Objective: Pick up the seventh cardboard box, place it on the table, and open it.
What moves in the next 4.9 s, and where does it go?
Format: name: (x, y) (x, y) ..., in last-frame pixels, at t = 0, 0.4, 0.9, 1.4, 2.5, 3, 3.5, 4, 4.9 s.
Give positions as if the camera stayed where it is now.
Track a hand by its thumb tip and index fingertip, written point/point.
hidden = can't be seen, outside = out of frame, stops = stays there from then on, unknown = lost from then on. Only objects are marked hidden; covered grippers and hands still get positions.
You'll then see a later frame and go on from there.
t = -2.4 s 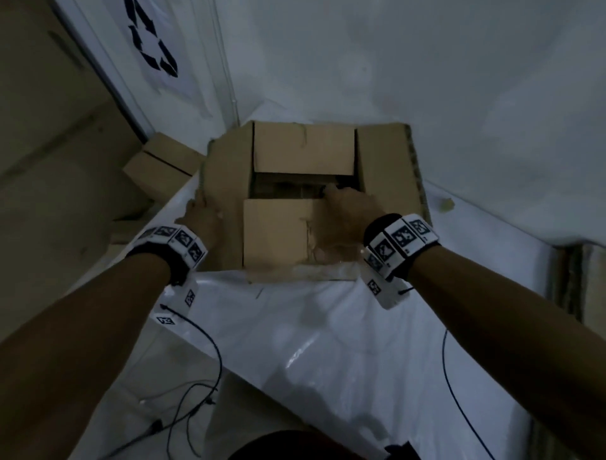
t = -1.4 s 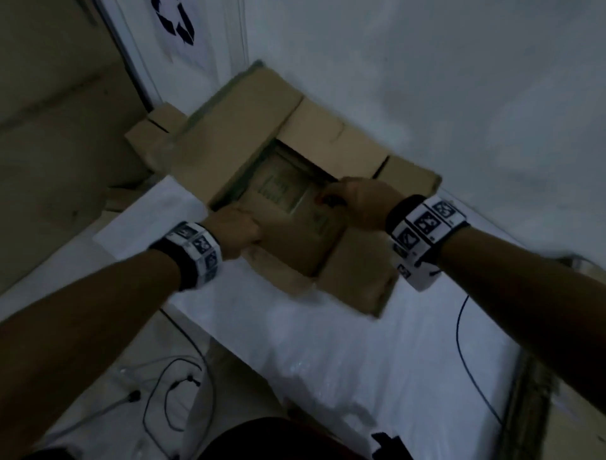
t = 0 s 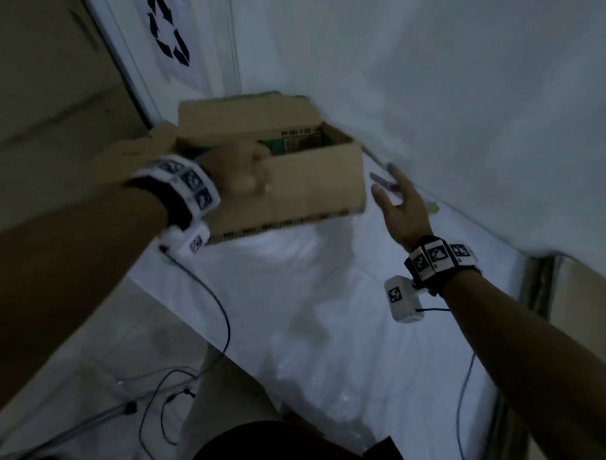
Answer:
cardboard box with green print: (270, 175) (296, 136) (266, 164) (255, 169) (250, 215) (249, 213) (249, 206) (245, 217) (250, 218)
left hand: (269, 182)/(270, 166) (271, 96)/(279, 100) (291, 81)/(287, 113) (268, 90)/(259, 84) (208, 194)/(184, 179) (230, 215)/(221, 179) (239, 184)/(236, 135) (236, 196)/(248, 145) (255, 179)/(250, 139)
right hand: (376, 184)/(391, 163) (329, 184)/(307, 201) (354, 114)/(326, 109) (278, 190)/(293, 166) (308, 217)/(329, 185) (262, 234)/(289, 192) (276, 163)/(301, 129) (301, 153)/(315, 135) (216, 204)/(266, 177)

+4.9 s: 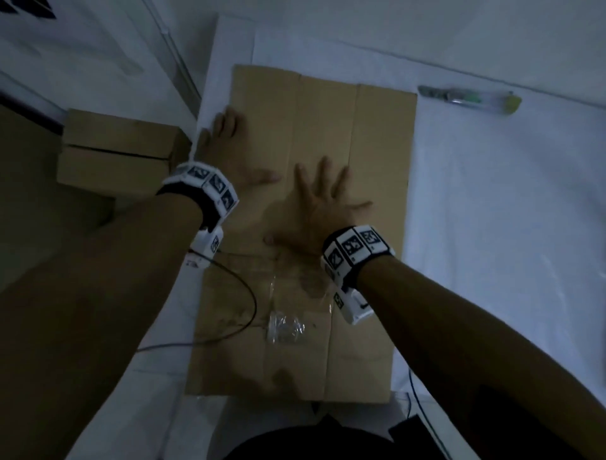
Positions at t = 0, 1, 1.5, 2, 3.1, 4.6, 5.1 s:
cardboard box with green print: (308, 232) (315, 280) (320, 281) (316, 274) outside outside outside
left hand: (288, 179)/(239, 115) (288, 334)/(243, 267) (292, 355)/(258, 283) (251, 211)/(202, 196) outside outside outside/(572, 151)
right hand: (265, 242)/(298, 166) (297, 337)/(334, 269) (318, 360)/(337, 300) (379, 216)/(395, 215) outside outside outside

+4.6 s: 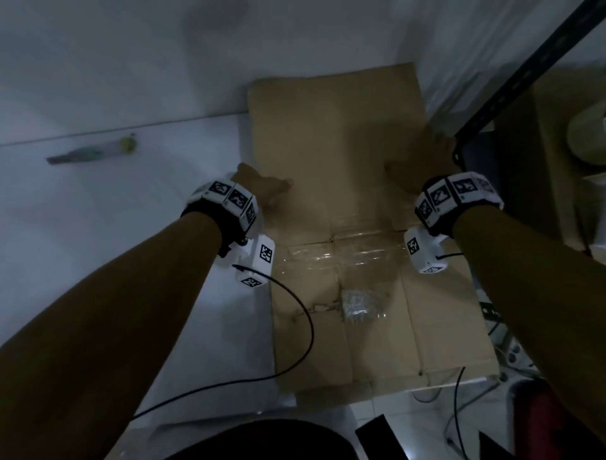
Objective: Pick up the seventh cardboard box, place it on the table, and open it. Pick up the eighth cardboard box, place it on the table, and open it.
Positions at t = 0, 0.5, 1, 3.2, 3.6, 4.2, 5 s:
cardboard box with green print: (360, 232) (135, 239) stops
left hand: (294, 178)/(244, 169) (65, 210)/(36, 193) outside unknown
right hand: (386, 159)/(427, 132) (172, 178)/(192, 135) outside unknown

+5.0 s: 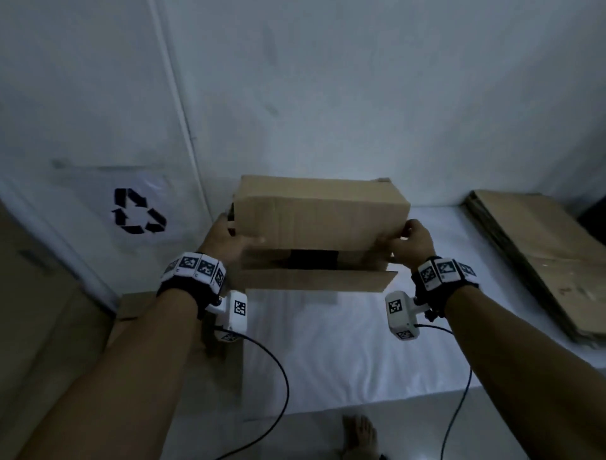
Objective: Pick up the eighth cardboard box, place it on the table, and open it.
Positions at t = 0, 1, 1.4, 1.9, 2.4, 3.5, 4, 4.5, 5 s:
cardboard box with red tape mark: (317, 232) (373, 246) (370, 229) (369, 196) (351, 249) (346, 246) (347, 248) (343, 256) (344, 249)
utility knife with yellow end: hidden (419, 202) (419, 202) (419, 202) (419, 202) (389, 210) (386, 194) (355, 234) (344, 231)
left hand: (268, 232)/(246, 217) (329, 247)/(311, 248) (325, 231)/(323, 247) (341, 217)/(327, 229) (327, 279)/(316, 301) (390, 259)/(363, 226) (386, 253)/(357, 224) (323, 267)/(296, 250) (324, 276)/(282, 255)
right hand: (380, 242)/(395, 233) (430, 232)/(418, 225) (424, 213)/(407, 227) (432, 195)/(411, 203) (401, 235)/(403, 259) (378, 229)/(370, 220) (378, 202)/(369, 198) (336, 249)/(331, 249) (309, 261)/(303, 258)

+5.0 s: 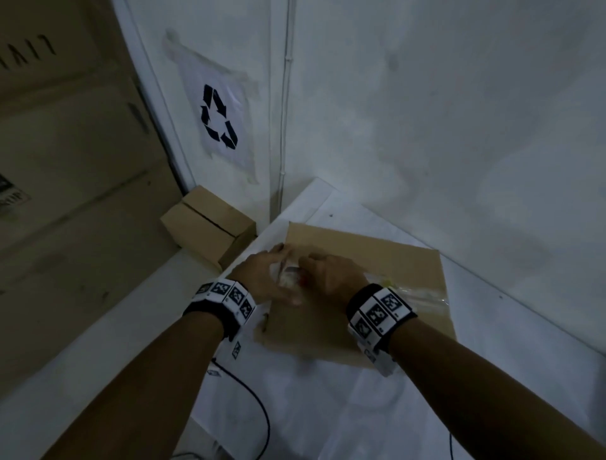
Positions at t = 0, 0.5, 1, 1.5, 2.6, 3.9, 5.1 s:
cardboard box with red tape mark: (358, 294) (356, 296) (353, 296) (362, 308) (360, 320) (359, 314) (363, 326)
utility knife with yellow end: (350, 276) (371, 271) (401, 279) (501, 332) (489, 390) (513, 422) (484, 300)
left hand: (302, 305)/(290, 245) (305, 308)/(293, 245) (300, 306)/(316, 257) (351, 301)/(372, 268) (387, 399)/(398, 336) (411, 356)/(429, 286) (422, 343)/(426, 288)
right hand: (300, 276)/(302, 267) (308, 277)/(312, 273) (346, 283)/(348, 283) (426, 318)/(427, 319) (452, 360)/(457, 379) (444, 363)/(444, 353) (472, 287)/(473, 290)

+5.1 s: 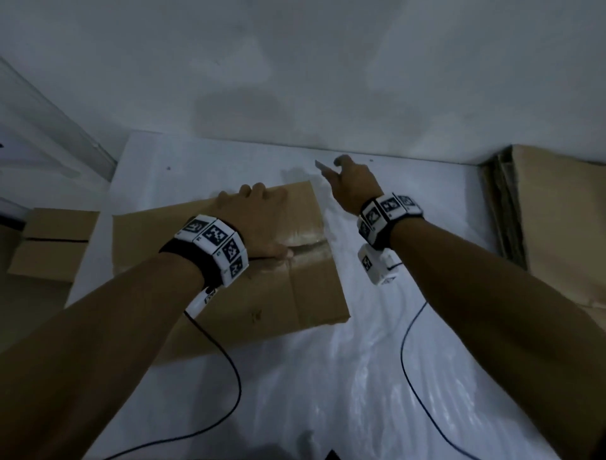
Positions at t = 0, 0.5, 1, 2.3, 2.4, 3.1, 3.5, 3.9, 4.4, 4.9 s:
cardboard box with red tape mark: (232, 270) (238, 263) (246, 305) (239, 326) (232, 323) (164, 250) (174, 233) (175, 232) (171, 232) (174, 227)
utility knife with yellow end: (346, 175) (349, 163) (344, 175) (344, 175) (344, 175) (344, 175) (346, 180) (290, 189) (304, 248) (342, 176)
left hand: (294, 253)/(282, 195) (295, 245)/(283, 191) (275, 222)/(247, 207) (243, 391)/(246, 318) (230, 398)/(239, 302) (261, 285)/(235, 224) (259, 264)/(235, 217) (265, 260)/(234, 197) (260, 255)/(231, 188) (244, 216)/(232, 216)
right hand: (325, 168)/(333, 170) (307, 167)/(316, 161) (276, 252)/(274, 227) (276, 287)/(260, 237) (257, 275)/(256, 224) (277, 188)/(285, 154) (339, 188)/(329, 181) (286, 191)/(294, 204) (287, 241)/(303, 249) (316, 182)/(308, 164)

